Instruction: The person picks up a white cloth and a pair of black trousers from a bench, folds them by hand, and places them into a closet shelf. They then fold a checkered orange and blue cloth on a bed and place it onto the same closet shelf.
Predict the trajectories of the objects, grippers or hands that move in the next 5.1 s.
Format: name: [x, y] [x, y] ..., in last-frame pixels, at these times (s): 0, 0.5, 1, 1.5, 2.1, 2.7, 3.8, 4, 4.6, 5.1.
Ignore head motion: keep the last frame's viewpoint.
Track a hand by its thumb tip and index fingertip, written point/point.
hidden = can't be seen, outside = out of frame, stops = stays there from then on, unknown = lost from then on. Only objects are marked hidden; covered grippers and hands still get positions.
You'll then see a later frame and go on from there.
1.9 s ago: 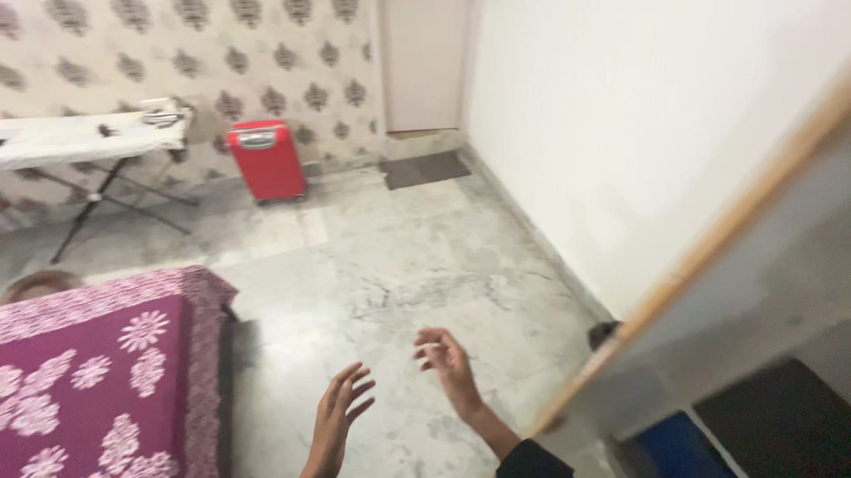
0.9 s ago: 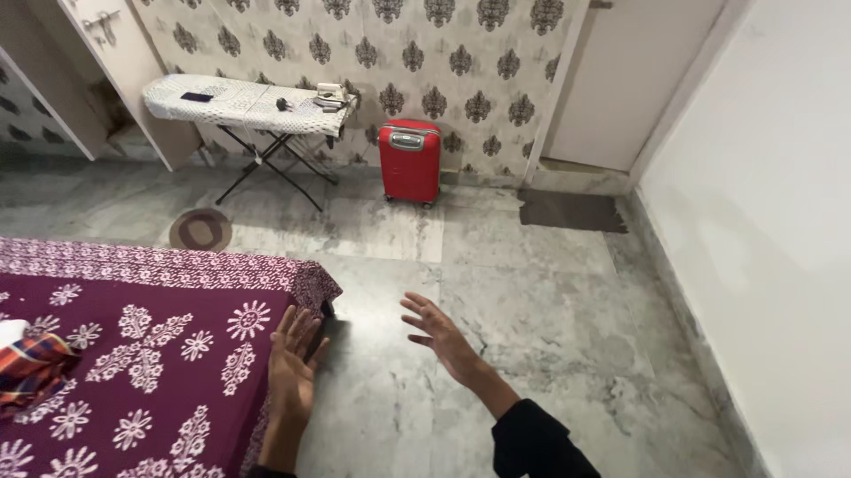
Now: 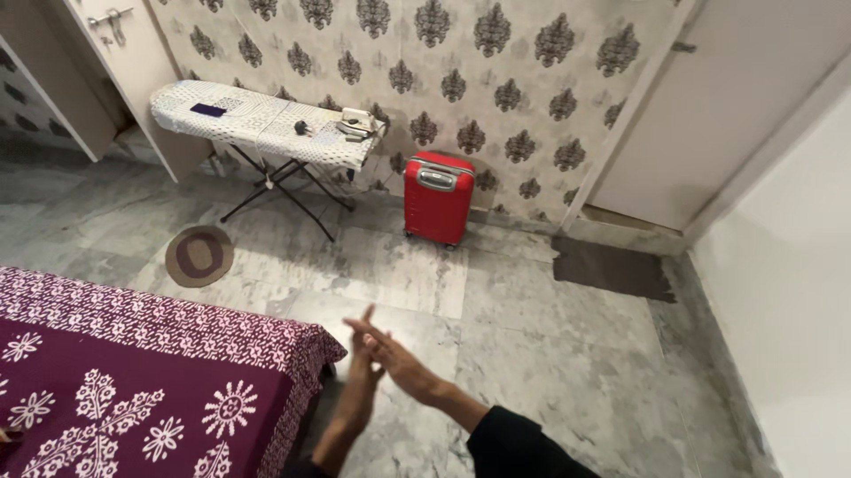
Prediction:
left hand: [363, 338]/[366, 312] [373, 197]/[372, 192] [270, 126]/[272, 126] [246, 117]/[257, 120] [185, 99]/[190, 99] [139, 95]/[135, 96] outside outside outside outside
right hand: [374, 340]/[348, 322] [384, 182]/[367, 176] [379, 89]/[367, 94] [300, 88]/[286, 99] [267, 64]/[254, 79] [204, 39]/[192, 54] [46, 26]/[29, 45] [10, 16]/outside outside outside

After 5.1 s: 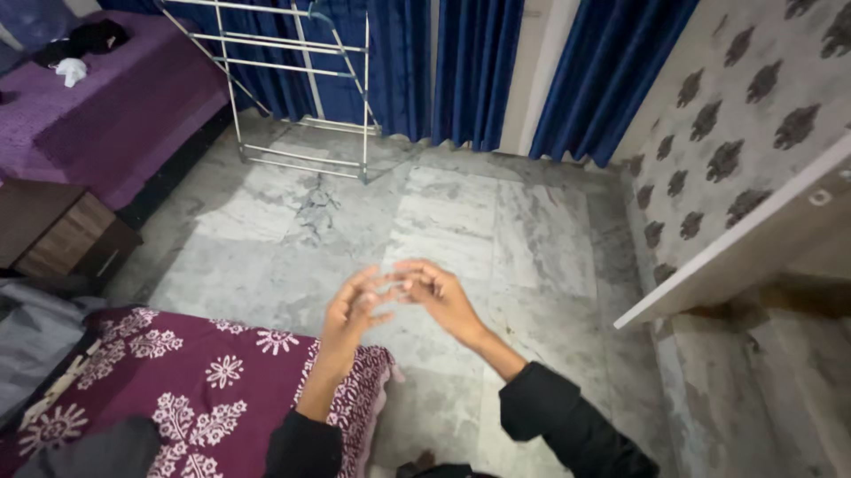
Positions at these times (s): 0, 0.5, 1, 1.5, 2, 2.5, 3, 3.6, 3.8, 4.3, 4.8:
left hand: [371, 295]/[374, 273] [293, 196]/[285, 179] [306, 120]/[298, 113] [314, 125]/[294, 116] [232, 86]/[202, 76] [216, 67]/[186, 50] [166, 56]/[166, 56] [76, 44]/[62, 40] [41, 37]/[27, 38] [3, 14]/outside outside
right hand: [406, 283]/[395, 267] [396, 159]/[391, 145] [347, 139]/[330, 123] [310, 119]/[293, 103] [270, 69]/[257, 66] [222, 47]/[202, 45] [184, 43]/[181, 43] [66, 37]/[48, 32] [32, 34]/[5, 33] outside outside

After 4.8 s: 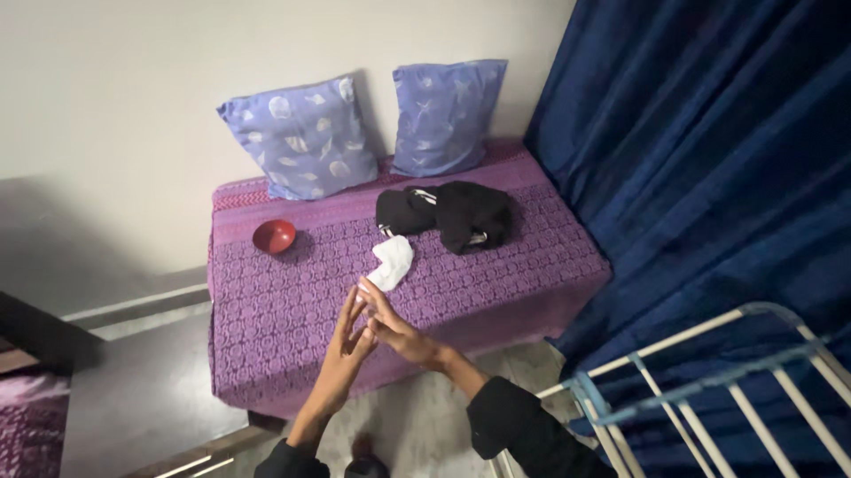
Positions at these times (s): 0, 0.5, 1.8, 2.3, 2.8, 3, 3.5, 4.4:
small white cloth: [391, 262] [391, 262] [362, 267] [368, 268] [334, 207] [328, 155] [323, 133] [312, 111]
left hand: [371, 331]/[352, 291] [349, 235]/[335, 203] [315, 193]/[339, 187] [307, 196]/[334, 190] [302, 185]/[298, 170] [301, 170]/[295, 153] [323, 179]/[336, 162] [317, 147]/[319, 134]
right hand: [372, 322]/[365, 280] [361, 258]/[373, 236] [349, 285]/[359, 256] [341, 298]/[361, 269] [355, 197]/[355, 193] [347, 154]/[345, 147] [344, 121]/[337, 107] [336, 172]/[342, 158]

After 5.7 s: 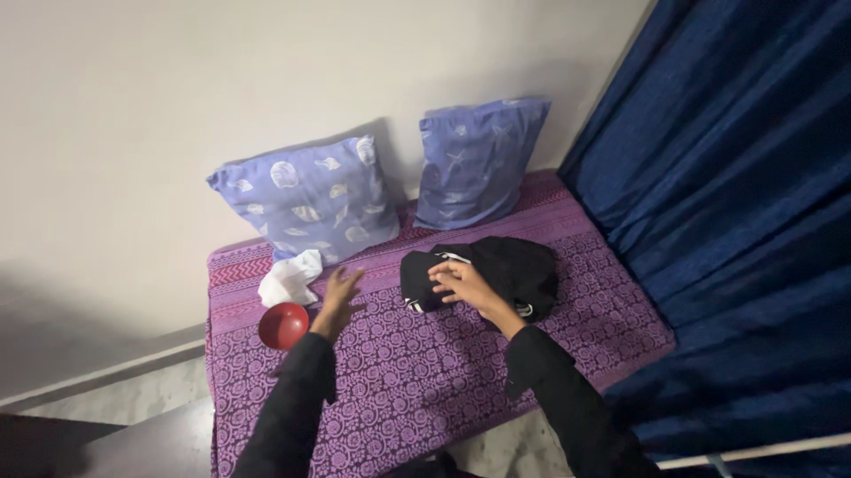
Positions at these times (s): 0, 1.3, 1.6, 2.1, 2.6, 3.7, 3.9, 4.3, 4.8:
black trousers with white stripes: [495, 275] [495, 275] [466, 255] [414, 296] [363, 349] [324, 425] [340, 442] [332, 422] outside
left hand: [362, 271]/[348, 264] [375, 260]/[389, 251] [385, 264]/[398, 256] [427, 299]/[394, 259] [320, 219]/[341, 215] [238, 241]/[210, 196] [237, 236]/[260, 196] [269, 185]/[314, 158] [102, 215]/[169, 205]
right hand: [439, 275]/[432, 273] [465, 319]/[488, 273] [469, 325]/[477, 320] [455, 218]/[449, 205] [396, 225]/[385, 211] [460, 238]/[457, 217] [509, 223]/[518, 207] [566, 254]/[543, 240] [455, 350]/[438, 315]

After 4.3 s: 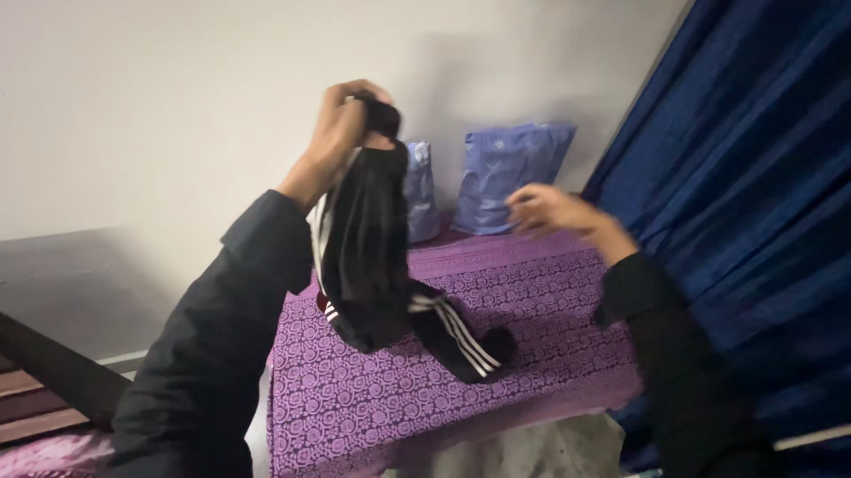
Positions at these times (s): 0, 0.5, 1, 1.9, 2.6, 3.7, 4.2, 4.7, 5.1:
black trousers with white stripes: [372, 252] [394, 252] [372, 258] [380, 291] [334, 243] [317, 280] [325, 289] [343, 257] [320, 261]
left hand: [356, 115]/[382, 103] [344, 59]/[369, 57] [297, 118]/[282, 93] [219, 154]/[225, 158] [60, 41]/[69, 51] [244, 3]/[214, 0] outside/[267, 15] [284, 131]/outside [255, 88]/[226, 35]
right hand: [522, 202]/[509, 203] [446, 254]/[436, 240] [489, 189]/[494, 188] [517, 178]/[516, 163] [526, 22]/outside [284, 77]/[258, 42] [320, 33]/[295, 34] [356, 45]/outside [360, 92]/[343, 29]

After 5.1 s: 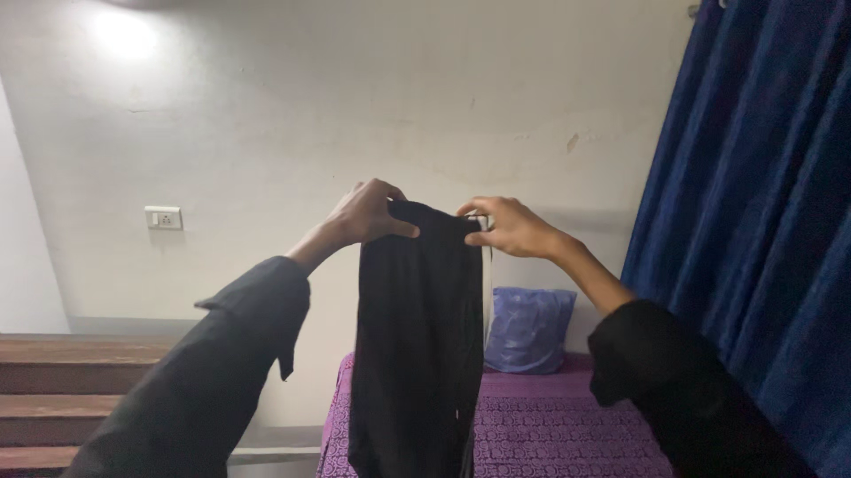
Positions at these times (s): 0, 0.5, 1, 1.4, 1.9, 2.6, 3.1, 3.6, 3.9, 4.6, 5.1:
black trousers with white stripes: [419, 343] [417, 314] [412, 312] [413, 310] [415, 306] [426, 305] [439, 304] [428, 294] [409, 291] [406, 285] [418, 280]
left hand: [414, 233]/[402, 212] [408, 195]/[412, 161] [399, 228]/[402, 210] [399, 233]/[399, 217] [408, 214]/[405, 195] [408, 169]/[391, 152] [436, 157]/[415, 144] [442, 123]/[415, 129] [422, 104]/[393, 108] [440, 111]/[404, 99] [461, 164]/[428, 130]
right hand: [465, 239]/[459, 212] [472, 191]/[475, 164] [459, 233]/[460, 215] [459, 234]/[461, 216] [464, 217]/[457, 205] [466, 190]/[463, 179] [485, 176]/[501, 137] [427, 240]/[433, 221] [413, 309]/[411, 298] [419, 248]/[462, 206] [467, 215]/[457, 203]

